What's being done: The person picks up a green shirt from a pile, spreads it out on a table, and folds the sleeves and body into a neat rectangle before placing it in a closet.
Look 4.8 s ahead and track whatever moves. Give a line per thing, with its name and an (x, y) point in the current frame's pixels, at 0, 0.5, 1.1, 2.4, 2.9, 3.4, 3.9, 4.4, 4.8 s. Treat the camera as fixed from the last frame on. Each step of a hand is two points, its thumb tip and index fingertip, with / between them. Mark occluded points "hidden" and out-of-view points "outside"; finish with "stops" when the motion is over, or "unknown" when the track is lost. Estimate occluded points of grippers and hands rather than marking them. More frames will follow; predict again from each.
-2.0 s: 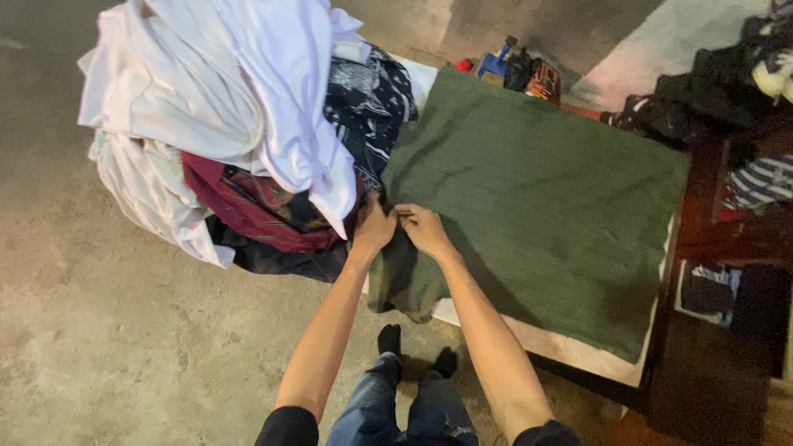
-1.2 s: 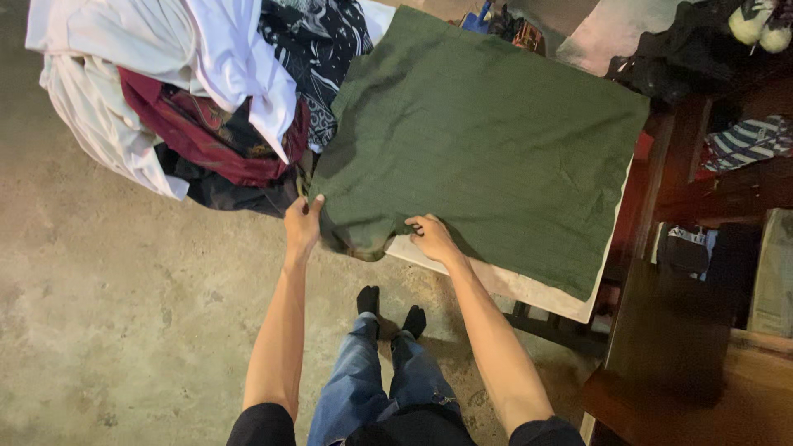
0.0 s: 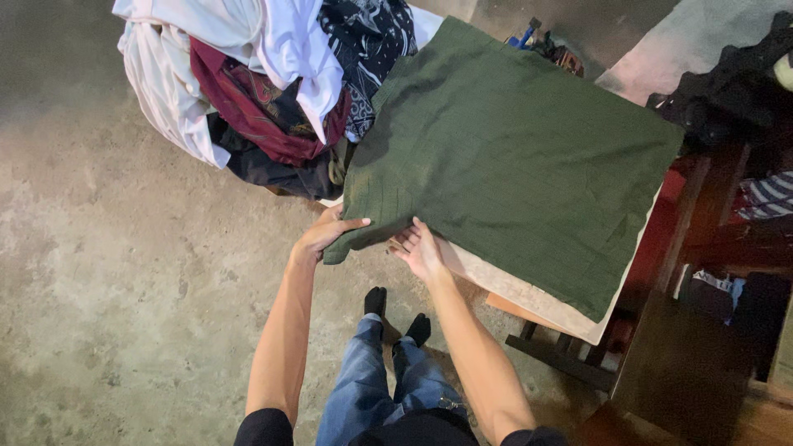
olive green shirt: (508, 164) (507, 162) (513, 157) (530, 162) (528, 151) (530, 151) (529, 156) (513, 153) (525, 143)
left hand: (368, 222)/(368, 207) (350, 206)/(346, 198) (361, 181)/(362, 168) (379, 155)/(380, 145) (371, 130)/(372, 125) (397, 104)/(400, 100) (431, 116)/(429, 115) (448, 163)/(449, 161) (373, 157)/(367, 147)
right hand: (415, 220)/(404, 224) (392, 239)/(390, 245) (430, 235)/(443, 214) (528, 271)/(536, 264) (583, 277)/(589, 274) (610, 248)/(617, 243) (641, 271)/(646, 262) (624, 240)/(629, 233) (505, 165)/(503, 158)

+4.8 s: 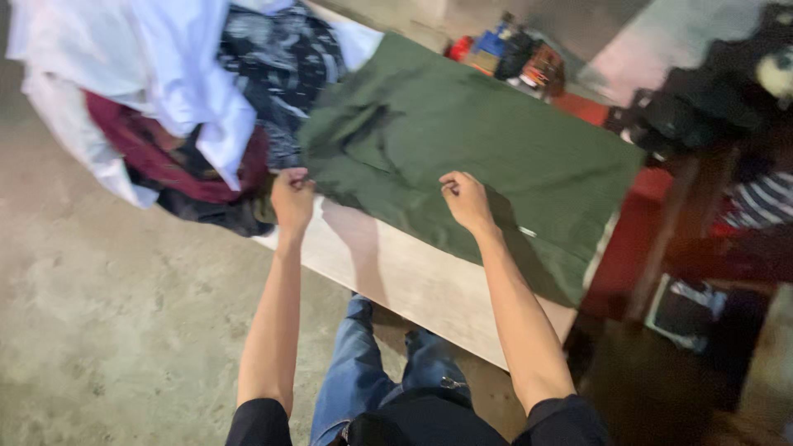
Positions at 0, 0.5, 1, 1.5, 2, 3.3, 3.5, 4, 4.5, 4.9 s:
left hand: (310, 182)/(303, 173) (297, 176)/(293, 170) (302, 172)/(298, 171) (304, 175)/(305, 172) (303, 165)/(297, 155) (345, 170)/(347, 152) (347, 166)/(343, 141) (385, 133)/(380, 107) (368, 122)/(371, 91) (366, 182)/(364, 169)
right hand: (445, 189)/(443, 181) (394, 155)/(395, 143) (428, 160)/(425, 162) (394, 167)/(409, 141) (431, 125)/(436, 124) (430, 149)/(440, 130) (436, 149)/(444, 134) (437, 154)/(446, 144) (440, 155)/(453, 136) (415, 192)/(411, 187)

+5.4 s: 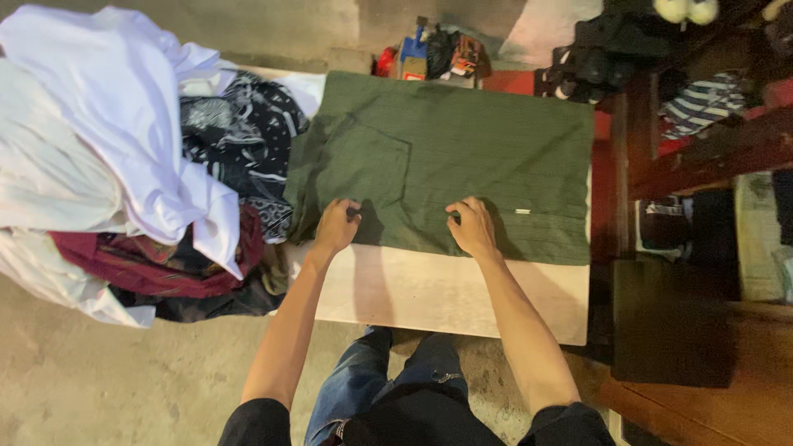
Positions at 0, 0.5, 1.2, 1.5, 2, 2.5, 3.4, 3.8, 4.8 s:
olive green shirt: (440, 167) (445, 170) (451, 174) (454, 177) (446, 173) (446, 173) (443, 175) (449, 169) (452, 168)
left hand: (357, 217)/(355, 207) (427, 235)/(420, 221) (453, 252)/(458, 222) (451, 237)/(449, 216) (435, 160)/(438, 143) (433, 107)/(434, 99) (378, 89)/(372, 82) (374, 67)/(379, 56) (378, 63)/(392, 51)
right hand: (451, 219)/(450, 211) (527, 248)/(527, 235) (568, 248)/(578, 225) (568, 244)/(579, 225) (542, 180)/(548, 159) (499, 124)/(497, 96) (564, 120)/(567, 111) (565, 128)/(571, 119) (579, 137)/(588, 128)

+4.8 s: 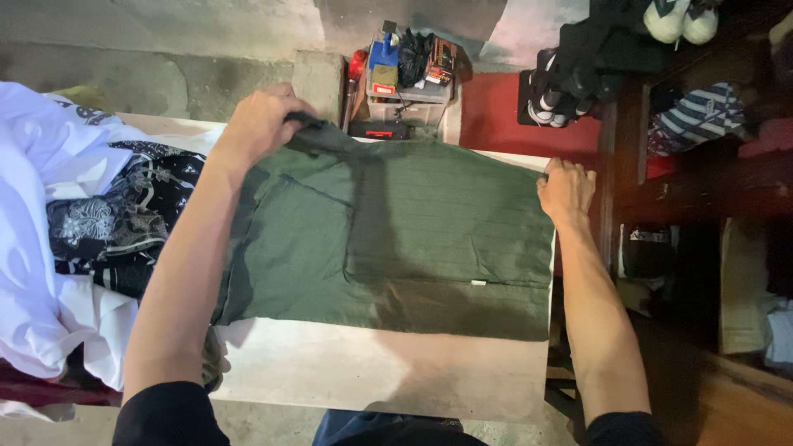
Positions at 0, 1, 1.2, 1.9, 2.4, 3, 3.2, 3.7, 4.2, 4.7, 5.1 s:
olive green shirt: (387, 235) (385, 268) (383, 263) (373, 269) (374, 257) (380, 256) (380, 257) (381, 267) (378, 267) (381, 266) (389, 262)
left hand: (295, 121)/(309, 107) (284, 279)/(293, 268) (292, 285)/(304, 276) (306, 277)/(300, 259) (276, 181)/(245, 169) (240, 195)/(244, 188) (240, 207)/(231, 184) (313, 290)/(303, 257) (266, 294)/(269, 269) (293, 332)/(282, 279) (270, 271)/(263, 257)
right hand: (542, 181)/(552, 171) (547, 256)/(543, 248) (544, 257)/(540, 247) (321, 283)/(309, 252) (326, 273)/(314, 263) (320, 287)/(316, 272) (320, 290)/(320, 277) (310, 268)/(315, 264) (321, 271)/(323, 263) (318, 280)/(326, 279) (321, 255)/(329, 251)

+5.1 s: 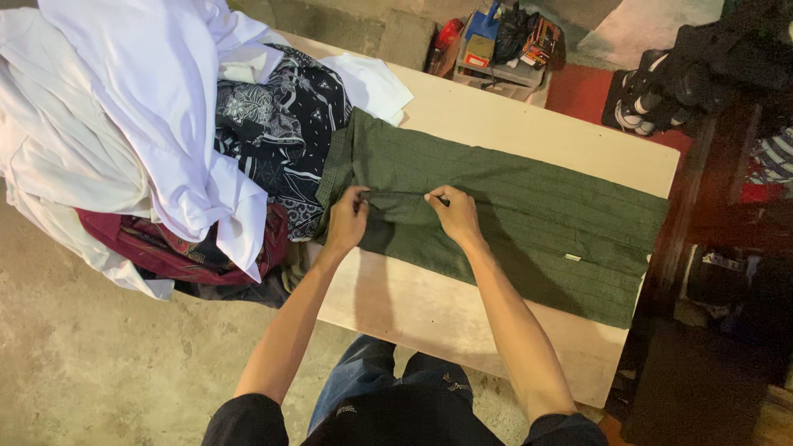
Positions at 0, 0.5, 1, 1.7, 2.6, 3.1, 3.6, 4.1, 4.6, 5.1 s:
olive green shirt: (486, 216) (484, 213) (484, 210) (482, 210) (480, 207) (485, 208) (481, 213) (481, 212) (486, 209) (429, 189)
left hand: (369, 204)/(366, 189) (367, 190)/(366, 175) (368, 164)/(363, 146) (386, 203)/(385, 188) (546, 240)/(551, 231) (519, 245)/(509, 235) (582, 295)/(589, 270) (609, 321)/(616, 294) (588, 280)/(591, 232) (474, 252)/(477, 188)
right hand: (426, 195)/(430, 195) (432, 188)/(436, 187) (457, 157)/(463, 154) (426, 203)/(423, 195) (618, 249)/(621, 240) (623, 264)/(627, 263) (637, 231)/(646, 217) (625, 210)/(640, 195) (626, 179)/(642, 162) (517, 142)/(525, 124)

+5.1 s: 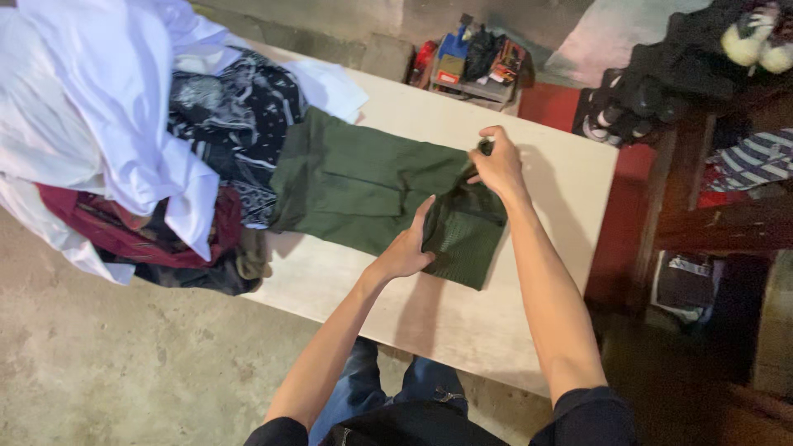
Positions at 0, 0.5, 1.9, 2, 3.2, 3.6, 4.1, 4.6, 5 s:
olive green shirt: (390, 195) (391, 198) (394, 198) (393, 198) (390, 198) (393, 202) (369, 194) (351, 172) (348, 172)
left hand: (431, 255)/(431, 193) (421, 242)/(415, 232) (415, 238)/(407, 228) (411, 236)/(404, 222) (430, 195)/(420, 178) (454, 222)/(454, 211) (432, 240)/(419, 205) (298, 209)/(291, 174) (275, 200)/(268, 188)
right hand: (473, 152)/(481, 136) (453, 210)/(448, 202) (477, 224)/(476, 214) (475, 226)/(474, 215) (486, 237)/(507, 221) (484, 233)/(497, 221) (430, 198)/(436, 182) (315, 160)/(329, 145) (303, 162)/(323, 139)

